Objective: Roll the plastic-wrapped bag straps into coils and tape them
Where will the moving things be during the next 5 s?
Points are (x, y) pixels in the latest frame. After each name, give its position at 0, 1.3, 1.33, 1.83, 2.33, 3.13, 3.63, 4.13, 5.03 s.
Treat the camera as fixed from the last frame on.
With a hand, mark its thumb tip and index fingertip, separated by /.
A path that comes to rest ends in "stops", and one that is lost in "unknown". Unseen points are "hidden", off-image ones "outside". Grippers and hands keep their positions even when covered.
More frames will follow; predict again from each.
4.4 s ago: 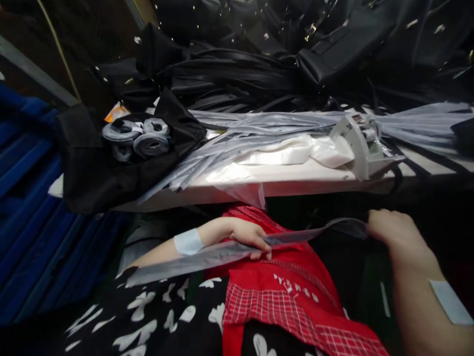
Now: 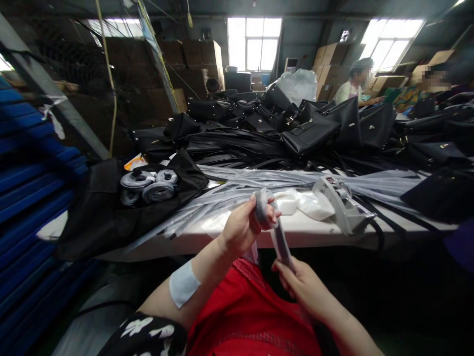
plastic-wrapped black strap: (267, 213) (297, 255) (297, 256) (297, 328) (298, 332) (299, 315) (271, 269) (252, 237) (244, 215)
left hand: (255, 195)/(274, 204) (286, 235)/(296, 245) (286, 236)/(294, 244) (299, 304)/(294, 302) (300, 317)/(308, 311) (302, 317)/(302, 320) (290, 303)/(291, 313) (251, 226)/(255, 232) (243, 199)/(248, 205)
right hand: (278, 262)/(275, 272) (293, 259)/(288, 258) (293, 261)/(289, 257) (293, 327)/(296, 331) (298, 338)/(294, 336) (300, 338)/(284, 328) (298, 218)/(296, 223) (285, 174)/(283, 176) (275, 173)/(277, 171)

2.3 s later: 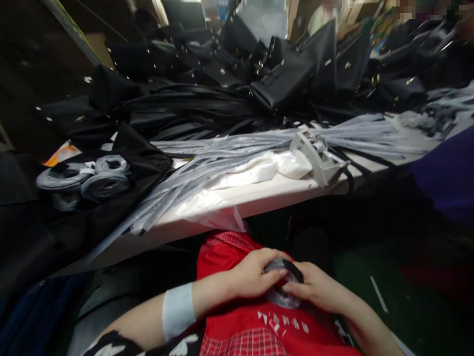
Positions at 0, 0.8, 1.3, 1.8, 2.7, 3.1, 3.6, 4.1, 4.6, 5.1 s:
plastic-wrapped black strap: (283, 283) (283, 270) (254, 237) (231, 212) (218, 192) (218, 190) (254, 264) (257, 269) (257, 273) (258, 279)
white paper strip: hidden hidden hidden hidden hidden hidden (260, 235) (275, 260) (262, 265) (268, 263)
left hand: (284, 273)/(291, 264) (285, 269)/(286, 271) (275, 260)/(277, 266) (228, 202)/(234, 206) (214, 175)/(222, 180) (212, 174)/(219, 178) (255, 239)/(259, 248) (258, 240)/(264, 251) (261, 243)/(265, 254) (262, 247)/(262, 265)
right hand: (283, 288)/(280, 285) (284, 289)/(270, 285) (275, 183)/(273, 188) (258, 137)/(257, 139) (248, 138)/(250, 135) (261, 128)/(259, 130) (275, 226)/(273, 228) (293, 260)/(285, 256) (270, 265)/(263, 265) (264, 254)/(262, 244)

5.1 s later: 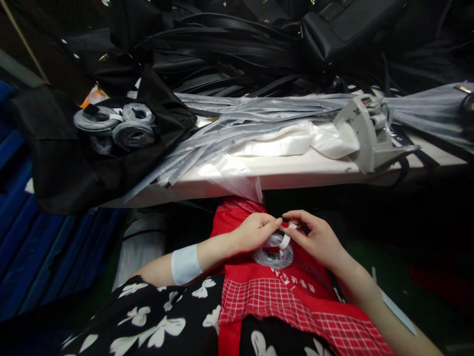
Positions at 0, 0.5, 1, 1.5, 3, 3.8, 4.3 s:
plastic-wrapped black strap: (274, 250) (279, 254) (276, 251) (277, 254) (269, 253) (275, 213) (275, 216)
white paper strip: (287, 238) (290, 241) (284, 232) (283, 239) (276, 243) (273, 206) (277, 205)
left hand: (284, 223)/(279, 239) (289, 244)/(291, 242) (281, 234)/(279, 239) (282, 240)/(279, 230) (279, 242)/(276, 237) (277, 199)/(272, 203) (281, 199)/(277, 202)
right hand: (284, 229)/(283, 220) (282, 228)/(279, 240) (286, 225)/(282, 234) (283, 234)/(283, 238) (286, 259)/(274, 236) (413, 123)/(406, 127) (422, 147)/(411, 152)

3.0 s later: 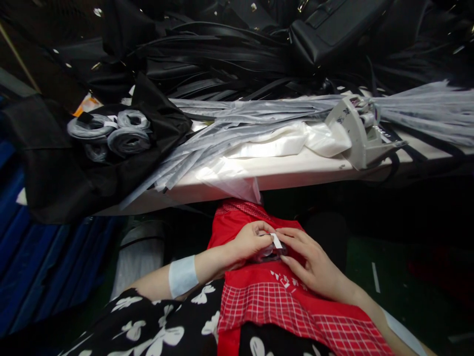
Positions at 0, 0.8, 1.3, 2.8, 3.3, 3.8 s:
plastic-wrapped black strap: (270, 250) (274, 210) (274, 213) (282, 204) (283, 199) (294, 206)
white paper strip: (276, 240) (271, 204) (275, 203) (284, 198) (283, 195) (297, 208)
left hand: (279, 239)/(276, 235) (275, 197)/(271, 201) (279, 197)/(275, 200) (282, 193)/(281, 194) (282, 189)/(282, 192) (294, 207)/(300, 205)
right hand: (286, 255)/(274, 234) (402, 118)/(395, 122) (411, 141)/(401, 145) (288, 201)/(289, 217) (288, 206)/(284, 212) (284, 208)/(283, 220)

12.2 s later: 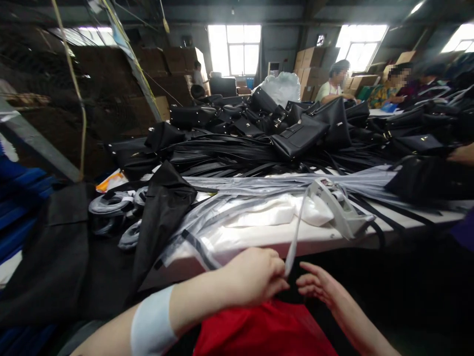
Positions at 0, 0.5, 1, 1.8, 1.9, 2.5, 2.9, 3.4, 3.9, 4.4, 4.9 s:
plastic-wrapped black strap: (291, 255) (373, 332) (297, 254) (299, 285) (299, 288) (395, 314) (325, 302) (270, 293) (283, 308) (277, 300) (227, 236)
left hand: (283, 286)/(276, 283) outside/(300, 332) (195, 200)/(206, 200) (269, 263)/(272, 254) (256, 239)/(260, 235) outside/(303, 316) unknown
right hand: (319, 274)/(300, 271) (367, 268)/(352, 260) (374, 283)/(371, 282) (296, 272)/(288, 288) (296, 273)/(289, 290) (458, 260)/(427, 266) unknown

